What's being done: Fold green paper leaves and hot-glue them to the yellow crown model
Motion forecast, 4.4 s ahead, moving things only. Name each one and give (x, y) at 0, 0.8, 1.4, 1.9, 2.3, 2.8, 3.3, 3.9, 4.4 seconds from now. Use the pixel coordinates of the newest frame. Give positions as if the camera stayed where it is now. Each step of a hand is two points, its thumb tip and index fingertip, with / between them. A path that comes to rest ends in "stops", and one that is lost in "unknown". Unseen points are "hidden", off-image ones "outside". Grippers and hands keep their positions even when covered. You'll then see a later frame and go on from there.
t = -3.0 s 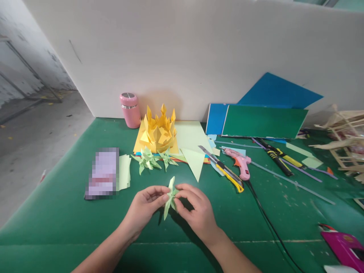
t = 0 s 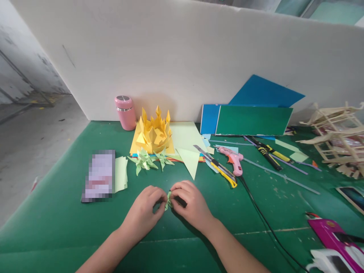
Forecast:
folded green paper leaf cluster: (168, 200) (170, 200) (170, 204) (172, 196) (173, 196) (172, 191) (175, 170) (177, 154) (182, 153)
light green paper sheet: (190, 161) (190, 161) (190, 161) (190, 161) (190, 161) (190, 161) (190, 161) (191, 155) (168, 187)
left hand: (161, 199)/(166, 204) (167, 198)/(168, 205) (165, 197)/(169, 204) (164, 193)/(167, 198) (167, 193)/(169, 196) (161, 190)/(165, 195) (167, 172)/(169, 175) (170, 155)/(171, 160) (165, 175)/(163, 170)
right hand: (172, 197)/(170, 202) (174, 198)/(173, 202) (174, 199)/(176, 204) (176, 190)/(175, 198) (177, 189)/(175, 197) (189, 179)/(184, 172) (192, 171)/(187, 163) (191, 169)/(187, 156) (174, 209)/(162, 208)

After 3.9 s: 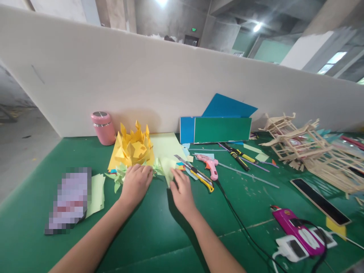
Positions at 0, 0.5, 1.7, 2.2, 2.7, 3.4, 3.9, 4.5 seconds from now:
light green paper sheet: (168, 168) (143, 204) (156, 211) (156, 212) (157, 215) (158, 216) (162, 217) (160, 220)
left hand: (151, 170)/(152, 174) (144, 191)/(145, 186) (144, 206)/(159, 210) (152, 214)/(153, 214) (153, 214)/(158, 215) (156, 214)/(161, 217) (157, 219)/(165, 220) (155, 217)/(167, 219)
right hand: (173, 181)/(168, 169) (154, 227)/(141, 227) (164, 209)/(168, 211) (168, 207)/(172, 191) (169, 208)/(172, 193) (166, 206)/(164, 203) (167, 203)/(163, 209) (168, 202)/(163, 207)

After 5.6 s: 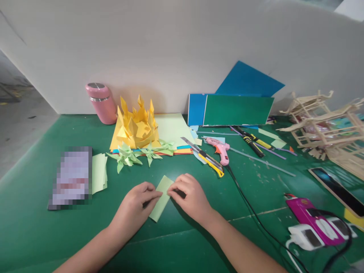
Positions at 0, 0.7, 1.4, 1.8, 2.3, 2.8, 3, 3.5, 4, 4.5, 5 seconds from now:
light green paper sheet: (162, 198) (161, 199) (161, 197) (160, 189) (165, 194) (162, 187) stops
left hand: (156, 195)/(163, 198) (156, 194)/(162, 200) (153, 192)/(154, 195) (149, 188)/(152, 193) (140, 205)/(161, 204) (160, 200)/(164, 206) (156, 196)/(161, 197) (154, 194)/(157, 195) (153, 194)/(159, 199) (149, 193)/(151, 195) (151, 198)/(161, 201)
right hand: (168, 190)/(169, 196) (166, 196)/(171, 205) (175, 186)/(166, 176) (177, 188)/(172, 193) (180, 198)/(176, 205) (173, 197)/(173, 204) (171, 193)/(168, 197) stops

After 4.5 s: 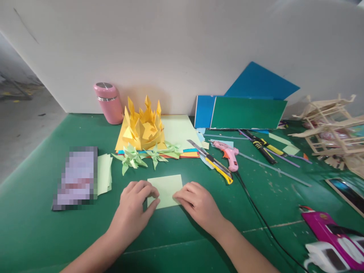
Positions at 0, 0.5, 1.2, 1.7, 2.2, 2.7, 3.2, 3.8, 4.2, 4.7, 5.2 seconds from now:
light green paper sheet: (166, 190) (167, 189) (165, 190) (165, 190) (165, 190) (165, 191) (165, 191) (170, 198) (171, 201) stops
left hand: (154, 196)/(156, 199) (156, 203)/(167, 206) (148, 225)/(171, 204) (149, 224)/(171, 205) (146, 223)/(169, 204) (147, 233)/(163, 210) (153, 217)/(162, 217) (159, 220)/(171, 214) (160, 212)/(174, 213) (164, 216)/(175, 214) (162, 218)/(174, 214)
right hand: (177, 195)/(173, 201) (176, 196)/(174, 200) (181, 193)/(188, 194) (176, 213)/(178, 212) (180, 208)/(182, 214) (181, 206)/(185, 216) (191, 191)/(194, 204) (182, 190)/(173, 185) (180, 188)/(172, 189) (177, 200)/(171, 199) (181, 202)/(172, 203)

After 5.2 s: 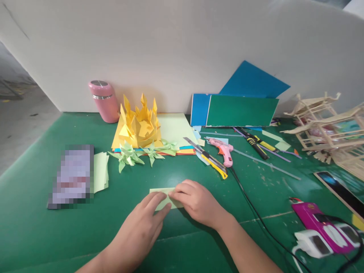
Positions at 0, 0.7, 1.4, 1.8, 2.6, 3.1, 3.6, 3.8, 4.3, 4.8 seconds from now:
light green paper sheet: (167, 198) (167, 198) (169, 197) (170, 197) (171, 198) (166, 197) (168, 197) (169, 197) (169, 200) (171, 208)
left hand: (159, 213)/(171, 209) (161, 212)/(173, 210) (158, 206)/(173, 209) (160, 208)/(174, 211) (160, 208)/(174, 211) (166, 224)/(172, 209) (168, 228)/(174, 210) (168, 226)/(174, 209) (169, 221)/(177, 206) (175, 232)/(175, 218)
right hand: (177, 197)/(169, 198) (178, 197)/(169, 199) (180, 194)/(175, 203) (180, 194)/(176, 201) (182, 193)/(170, 193) (178, 197)/(160, 191) (183, 191)/(165, 190) (197, 183)/(184, 188) (177, 195)/(171, 190) (174, 194)/(170, 186)

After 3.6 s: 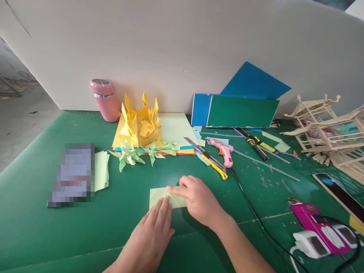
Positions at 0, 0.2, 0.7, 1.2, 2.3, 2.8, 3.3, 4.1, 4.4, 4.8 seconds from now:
light green paper sheet: (168, 197) (169, 197) (170, 200) (171, 207) (162, 204) (165, 201) (160, 196) (165, 201) (161, 197) (168, 187)
left hand: (168, 228)/(174, 209) (168, 226)/(174, 209) (169, 221)/(177, 206) (175, 232)/(175, 218) (164, 197)/(164, 181) (168, 227)/(170, 193) (160, 198)/(162, 195) (163, 204)/(169, 196) (161, 199)/(155, 180) (162, 199)/(161, 201)
right hand: (183, 191)/(165, 190) (198, 183)/(184, 188) (177, 195)/(171, 190) (175, 194)/(171, 186) (171, 202)/(157, 203) (167, 201)/(167, 206) (165, 203)/(168, 204) (172, 196)/(173, 198) (167, 204)/(174, 197) (174, 194)/(178, 193)

